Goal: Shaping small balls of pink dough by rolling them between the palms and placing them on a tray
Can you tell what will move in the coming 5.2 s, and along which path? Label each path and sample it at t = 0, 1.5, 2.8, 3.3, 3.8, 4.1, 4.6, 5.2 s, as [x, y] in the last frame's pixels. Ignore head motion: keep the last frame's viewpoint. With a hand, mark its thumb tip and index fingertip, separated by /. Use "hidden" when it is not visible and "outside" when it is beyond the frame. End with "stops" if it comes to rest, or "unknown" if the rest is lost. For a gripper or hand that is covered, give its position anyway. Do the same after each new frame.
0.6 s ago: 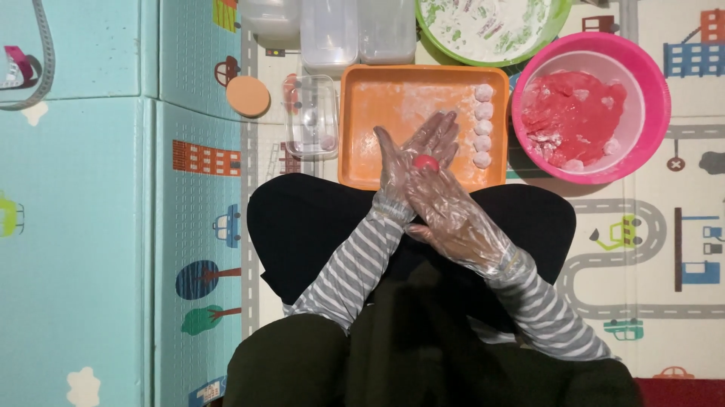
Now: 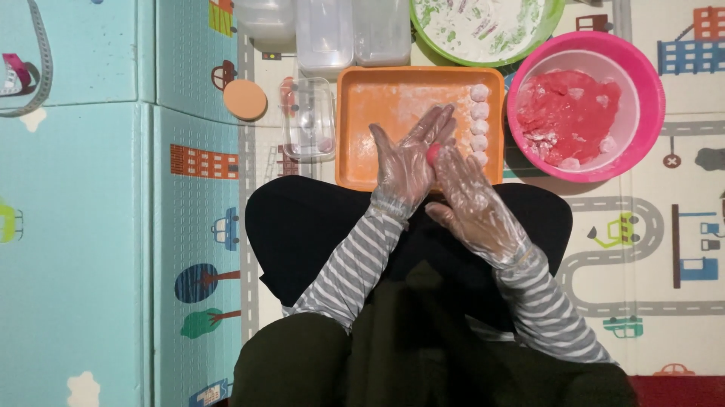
small pink dough ball: [434, 155] [425, 146] [435, 140] [432, 150] [428, 159] [427, 159] [426, 158] [437, 149]
left hand: [364, 125]/[440, 109] [355, 125]/[429, 102] [367, 124]/[443, 105] [379, 123]/[451, 111] [366, 126]/[441, 107] [373, 126]/[449, 111] [371, 124]/[440, 105] [384, 120]/[457, 105]
right hand: [425, 209]/[435, 156] [412, 201]/[421, 148] [428, 178]/[438, 125] [408, 207]/[409, 157] [415, 230]/[422, 177] [414, 187]/[420, 136] [414, 228]/[421, 177] [438, 167]/[442, 124]

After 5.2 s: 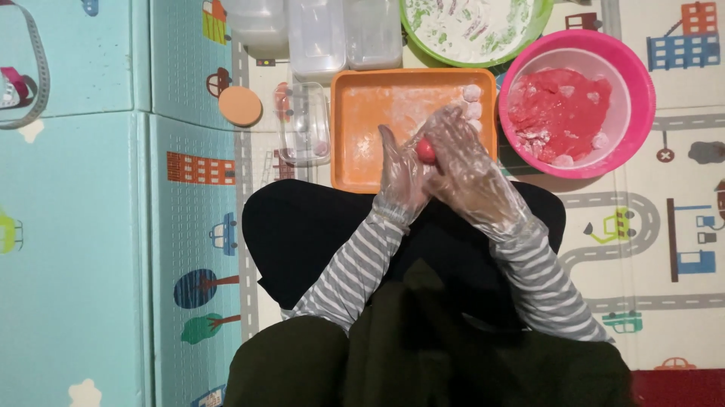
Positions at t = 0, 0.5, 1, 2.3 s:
right hand: [427, 168]/[429, 125] [406, 230]/[405, 181] [431, 210]/[439, 159] [430, 173]/[441, 122]

